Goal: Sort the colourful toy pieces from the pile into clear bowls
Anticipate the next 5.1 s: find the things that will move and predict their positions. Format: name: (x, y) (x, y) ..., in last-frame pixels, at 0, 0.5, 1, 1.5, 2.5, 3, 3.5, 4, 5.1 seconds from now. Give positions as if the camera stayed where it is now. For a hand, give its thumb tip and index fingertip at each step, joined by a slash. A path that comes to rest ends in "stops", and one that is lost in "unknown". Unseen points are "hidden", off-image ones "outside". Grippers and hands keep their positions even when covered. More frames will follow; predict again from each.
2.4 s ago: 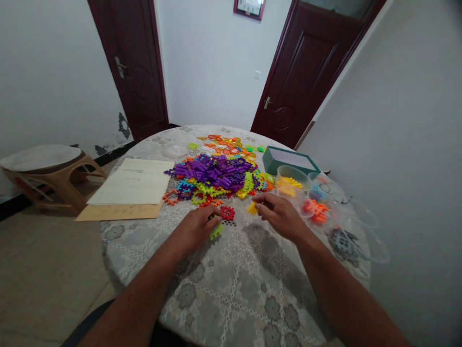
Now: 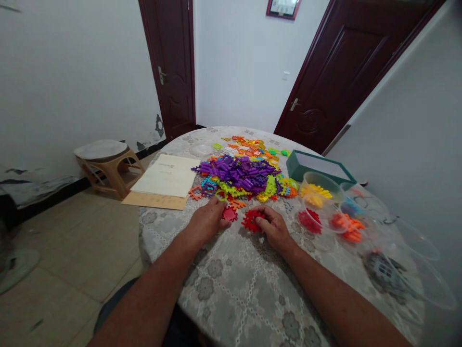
red toy piece: (252, 221) (251, 220) (252, 217) (315, 194) hidden hidden hidden hidden hidden
red toy piece: (230, 214) (230, 216) (245, 214) (311, 194) hidden hidden hidden hidden hidden
small orange toy piece: (238, 204) (238, 204) (238, 204) (238, 204) (254, 211) hidden hidden hidden hidden
grey triangle piece: (252, 220) (252, 220) (252, 220) (252, 220) (252, 220) (252, 220) (257, 221) (262, 223) hidden
small lime green piece: (237, 230) (237, 230) (237, 230) (237, 230) (237, 230) (236, 223) (236, 217) (234, 217) (256, 233)
left hand: (225, 221)/(227, 209) (232, 224)/(229, 214) (239, 222)/(247, 205) (237, 215)/(242, 204) (251, 220)/(252, 199) (240, 210)/(241, 205) (231, 214)/(238, 200) (231, 213)/(236, 204) (258, 231)/(254, 230)
right hand: (256, 219)/(251, 212) (256, 220)/(251, 215) (255, 217)/(254, 211) (314, 198)/(309, 186) (263, 211)/(258, 208) (353, 196)/(350, 190) (248, 225)/(244, 211) (262, 230)/(256, 219) (280, 248)/(276, 234)

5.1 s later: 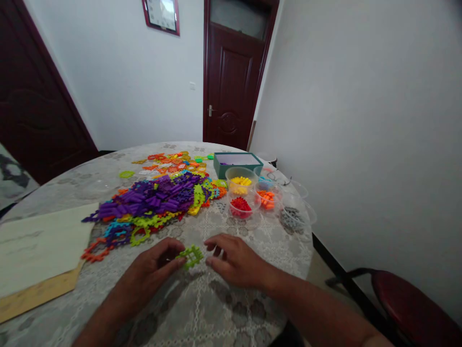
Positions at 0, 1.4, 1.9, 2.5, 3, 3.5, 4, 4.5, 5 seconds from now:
small lime green piece: (191, 256) (287, 205) stops
lime green square frame: (141, 234) (141, 234) (141, 234) (157, 247) (172, 259) (181, 264) (181, 264) (180, 267) (185, 255)
lime green toy tile: hidden hidden hidden hidden hidden hidden (152, 235) (150, 247) (161, 247)
lime green triangle piece: hidden hidden hidden hidden hidden hidden (201, 226) (209, 221) (209, 221)
red square frame: hidden hidden hidden hidden (192, 249) (197, 245) (205, 250) stops
light blue toy piece: (118, 232) (118, 232) (118, 232) (142, 234) (162, 235) (170, 247) (158, 251) (160, 255) (160, 255)
left hand: (186, 257)/(185, 256) (80, 246)/(81, 243) (80, 254)/(76, 245) (141, 249)/(128, 225) (169, 271)/(168, 240) (169, 267)/(168, 257) (163, 255)/(163, 245) (144, 246)/(140, 256) (160, 246)/(159, 246)

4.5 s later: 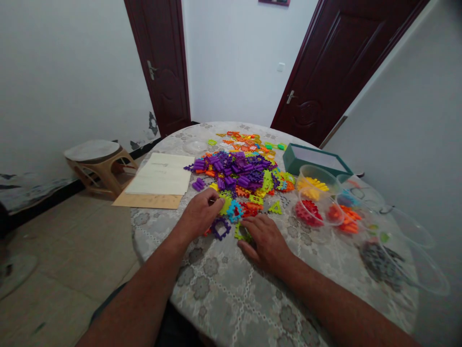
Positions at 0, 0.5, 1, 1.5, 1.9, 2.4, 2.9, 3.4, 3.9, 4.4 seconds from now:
lime green square frame: (242, 232) (249, 225) (247, 220) (228, 199) (232, 201) (248, 215) (232, 201) (232, 202) (242, 214) (247, 218)
lime green toy tile: (224, 203) (231, 207) (243, 217) (228, 199) (232, 201) (248, 216) (232, 201) (232, 202) (243, 213) (248, 218)
lime green triangle piece: (276, 208) (276, 208) (276, 208) (271, 208) (275, 203) (254, 216) (232, 201) (232, 202) (242, 214) (247, 218)
lime green square grid: (256, 200) (256, 200) (256, 200) (256, 200) (256, 200) (256, 200) (256, 200) (263, 208) (249, 222) (247, 220)
left hand: (223, 200)/(219, 207) (234, 207)/(231, 206) (246, 225)/(249, 211) (230, 203)/(227, 191) (234, 207)/(230, 193) (251, 229)/(250, 207) (236, 209)/(232, 193) (235, 212)/(232, 194) (245, 225)/(247, 205) (244, 230)/(252, 208)
right hand: (241, 242)/(239, 226) (256, 225)/(252, 230) (259, 217)/(256, 222) (276, 215)/(269, 205) (277, 208)/(271, 204) (255, 220)/(258, 221) (259, 215)/(257, 205) (262, 214)/(264, 209) (251, 232)/(247, 215) (255, 226)/(255, 208)

